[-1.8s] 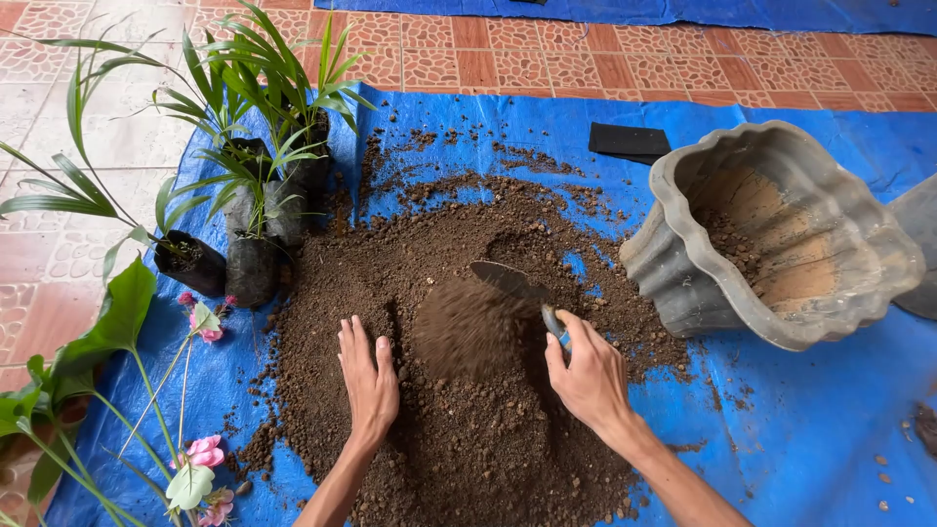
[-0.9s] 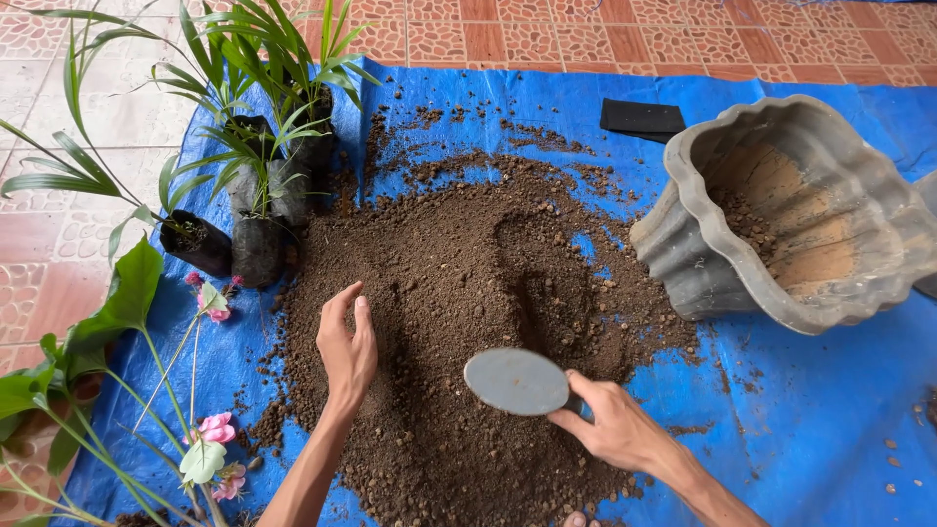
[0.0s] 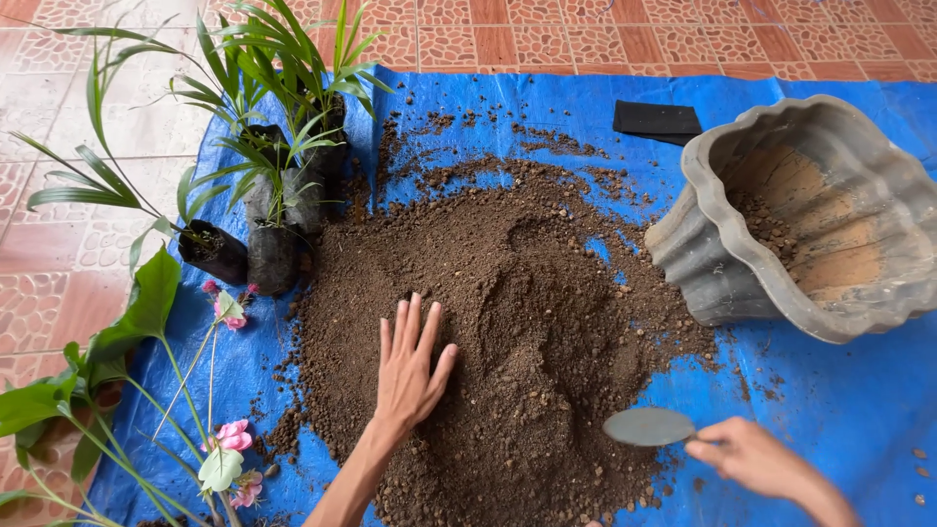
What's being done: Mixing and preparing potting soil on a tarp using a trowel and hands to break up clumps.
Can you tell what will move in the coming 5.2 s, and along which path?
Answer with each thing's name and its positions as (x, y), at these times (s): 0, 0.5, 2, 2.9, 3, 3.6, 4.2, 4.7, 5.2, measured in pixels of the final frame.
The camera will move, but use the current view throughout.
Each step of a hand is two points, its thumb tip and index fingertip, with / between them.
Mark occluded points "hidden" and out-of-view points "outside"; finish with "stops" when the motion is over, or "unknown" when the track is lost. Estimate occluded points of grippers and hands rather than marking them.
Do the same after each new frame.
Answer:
garden trowel with blue handle: (666, 429) (591, 438) (566, 392) (559, 320) (556, 319) (670, 417) (605, 404) (578, 369) (617, 327)
left hand: (453, 348)/(436, 302) (459, 342)/(441, 300) (464, 343)/(469, 324) (438, 341)/(444, 330) (440, 342)/(445, 332) (409, 339)/(401, 322) (415, 332)/(415, 316) (422, 324)/(422, 320) (425, 339)/(421, 334)
right hand: (686, 446)/(710, 469) (597, 452)/(593, 466) (568, 404)/(577, 435) (565, 345)/(574, 369) (564, 337)/(575, 358) (689, 440)/(680, 434) (609, 420)/(609, 407) (585, 371)/(588, 384) (633, 349)/(633, 342)

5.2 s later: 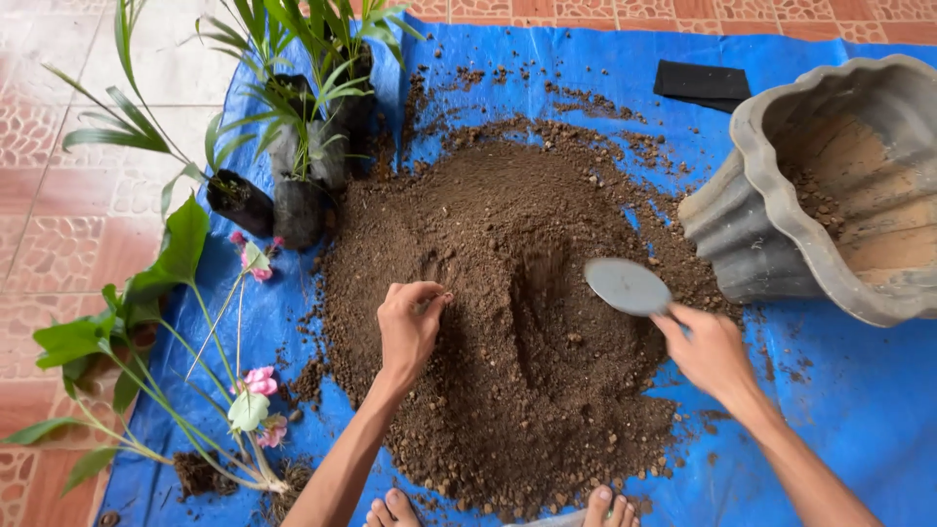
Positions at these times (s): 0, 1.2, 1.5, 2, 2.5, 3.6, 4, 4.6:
garden trowel with blue handle: (641, 296) (610, 309) (718, 371) (630, 323) (706, 302) (705, 415) (589, 414) (580, 403)
left hand: (445, 299)/(441, 293) (443, 302)/(423, 268) (442, 310)/(441, 286) (443, 299)/(442, 290) (436, 293)/(408, 254) (386, 300)/(356, 264) (397, 297)/(363, 288) (438, 306)/(422, 289)
right hand: (656, 318)/(656, 312) (631, 327)/(632, 327) (736, 399)/(741, 397) (632, 326)/(627, 327) (708, 328)/(720, 323) (724, 438)/(715, 417) (584, 423)/(584, 420) (565, 398)/(558, 412)

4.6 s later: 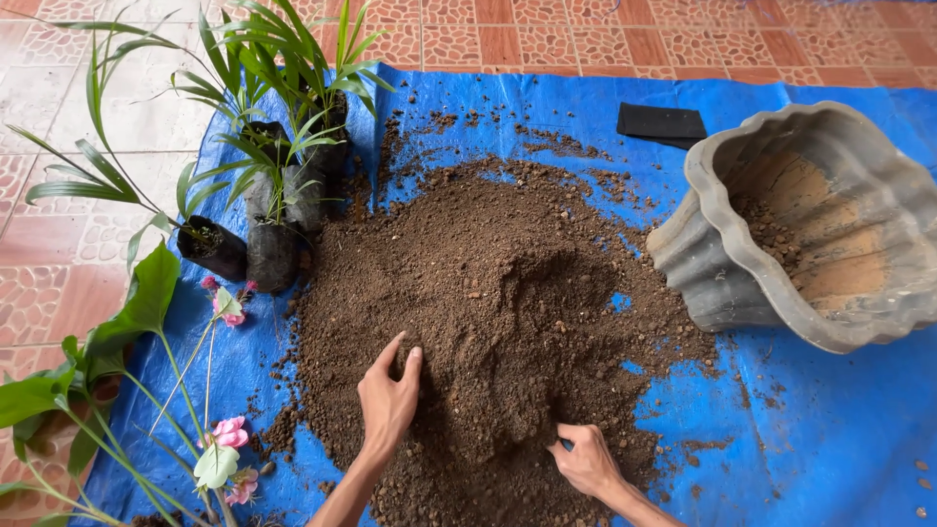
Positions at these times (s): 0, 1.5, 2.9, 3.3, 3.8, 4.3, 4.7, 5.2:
garden trowel with blue handle: (564, 441) (592, 391) (573, 448) (557, 412) (617, 429) (582, 386) (574, 351) (678, 411)
left hand: (415, 350)/(399, 332) (466, 325)/(468, 286) (456, 311)/(447, 279) (477, 327)/(484, 315) (447, 276)/(445, 247) (491, 263)/(494, 248) (504, 288)/(518, 269) (348, 314)/(331, 288)
right hand: (548, 437)/(543, 451) (586, 391)/(589, 401) (557, 451)/(561, 437) (538, 409)/(536, 404) (636, 452)/(631, 426) (578, 392)/(582, 379) (566, 361)/(568, 366) (699, 429)/(704, 425)

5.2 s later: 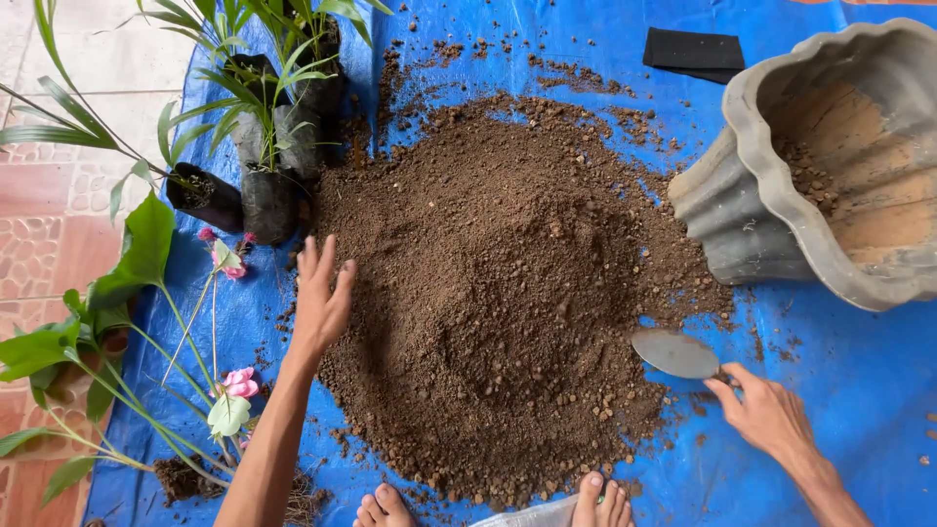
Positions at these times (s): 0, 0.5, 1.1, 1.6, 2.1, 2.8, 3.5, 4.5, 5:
garden trowel with blue handle: (691, 362) (600, 325) (568, 299) (674, 413) (579, 312) (663, 286) (750, 351) (646, 252) (672, 231)
left hand: (350, 262)/(332, 235) (383, 260)/(375, 233) (403, 257)/(396, 226) (345, 273)/(342, 254) (402, 291)/(397, 275) (395, 288)/(403, 262) (395, 249)/(407, 245) (345, 265)/(357, 261) (374, 259)/(373, 236)
right hand: (712, 380)/(717, 375) (601, 335)/(603, 328) (582, 302)/(582, 336) (690, 430)/(683, 451) (587, 313)/(582, 338) (646, 312)/(641, 327) (749, 371)/(736, 391) (631, 264)/(631, 283) (670, 251)/(682, 265)

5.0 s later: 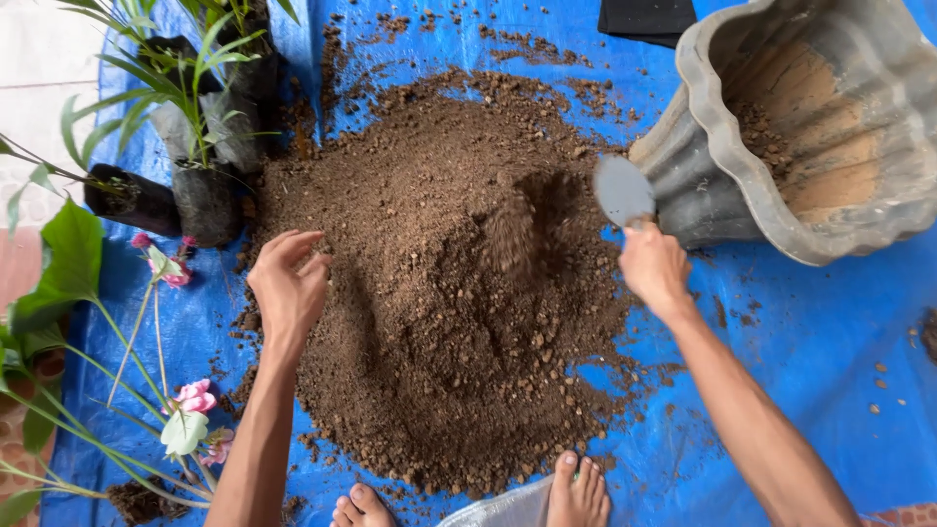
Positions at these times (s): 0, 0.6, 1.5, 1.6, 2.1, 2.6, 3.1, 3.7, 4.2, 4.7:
garden trowel with blue handle: (631, 208) (567, 239) (567, 311) (568, 313) (526, 274) (511, 245) (505, 264) (495, 265) (502, 268) (531, 280)
left hand: (323, 258)/(319, 234) (309, 222)/(328, 241) (268, 242)/(273, 238) (266, 240)/(272, 237) (289, 236)/(295, 235) (303, 239)/(306, 235) (336, 247)/(327, 227) (408, 294)/(391, 249) (381, 295)/(388, 269) (378, 279)/(369, 244)
right hand: (630, 229)/(643, 241) (564, 259)/(566, 281) (557, 319)/(557, 325) (561, 320)/(560, 331) (527, 281)/(531, 277) (528, 285)/(538, 268) (515, 298)/(527, 258) (511, 304)/(520, 265) (517, 305)/(526, 267) (537, 320)/(549, 285)

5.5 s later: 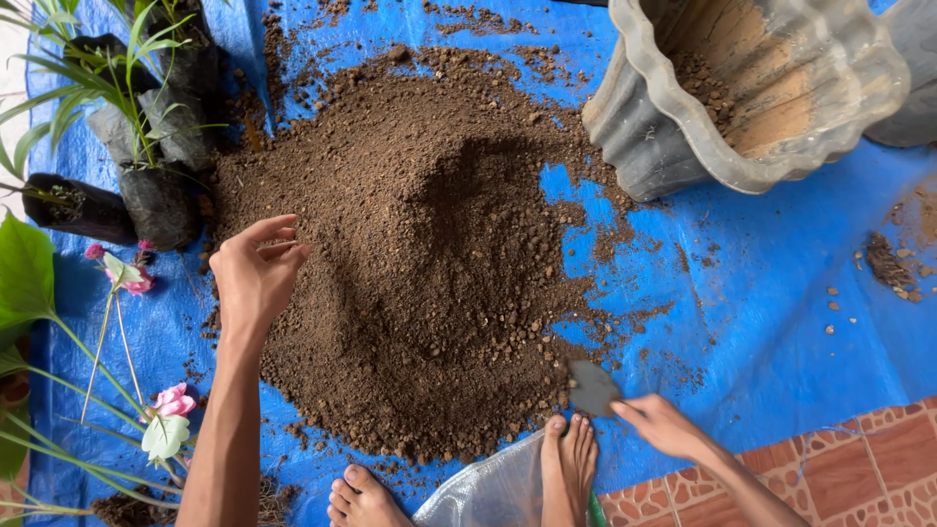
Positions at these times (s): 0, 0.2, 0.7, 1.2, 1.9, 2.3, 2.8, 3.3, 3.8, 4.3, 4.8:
garden trowel with blue handle: (600, 394) (564, 369) (582, 354) (573, 313) (633, 272) (631, 289) stops
handful of small soil clumps: hidden hidden hidden hidden hidden hidden (544, 250) (536, 247) (563, 264) (573, 283) (589, 336)
left hand: (310, 248)/(296, 216) (312, 250)/(300, 214) (315, 247)/(293, 225) (316, 246)/(303, 225) (322, 249)/(312, 232) (314, 246)/(307, 236) (321, 245)/(311, 231) (319, 246)/(313, 230) (315, 232)/(311, 212) (517, 346)/(535, 337) (517, 331)/(517, 329)
right hand: (617, 406)/(638, 433) (569, 383)/(559, 392) (582, 371)/(585, 375) (586, 340)/(583, 346) (591, 305)/(596, 282) (555, 312)/(543, 303) (546, 253)/(542, 239) (529, 246)/(531, 238) (552, 268)/(555, 245) (568, 280)/(570, 267) (582, 309)/(582, 324)

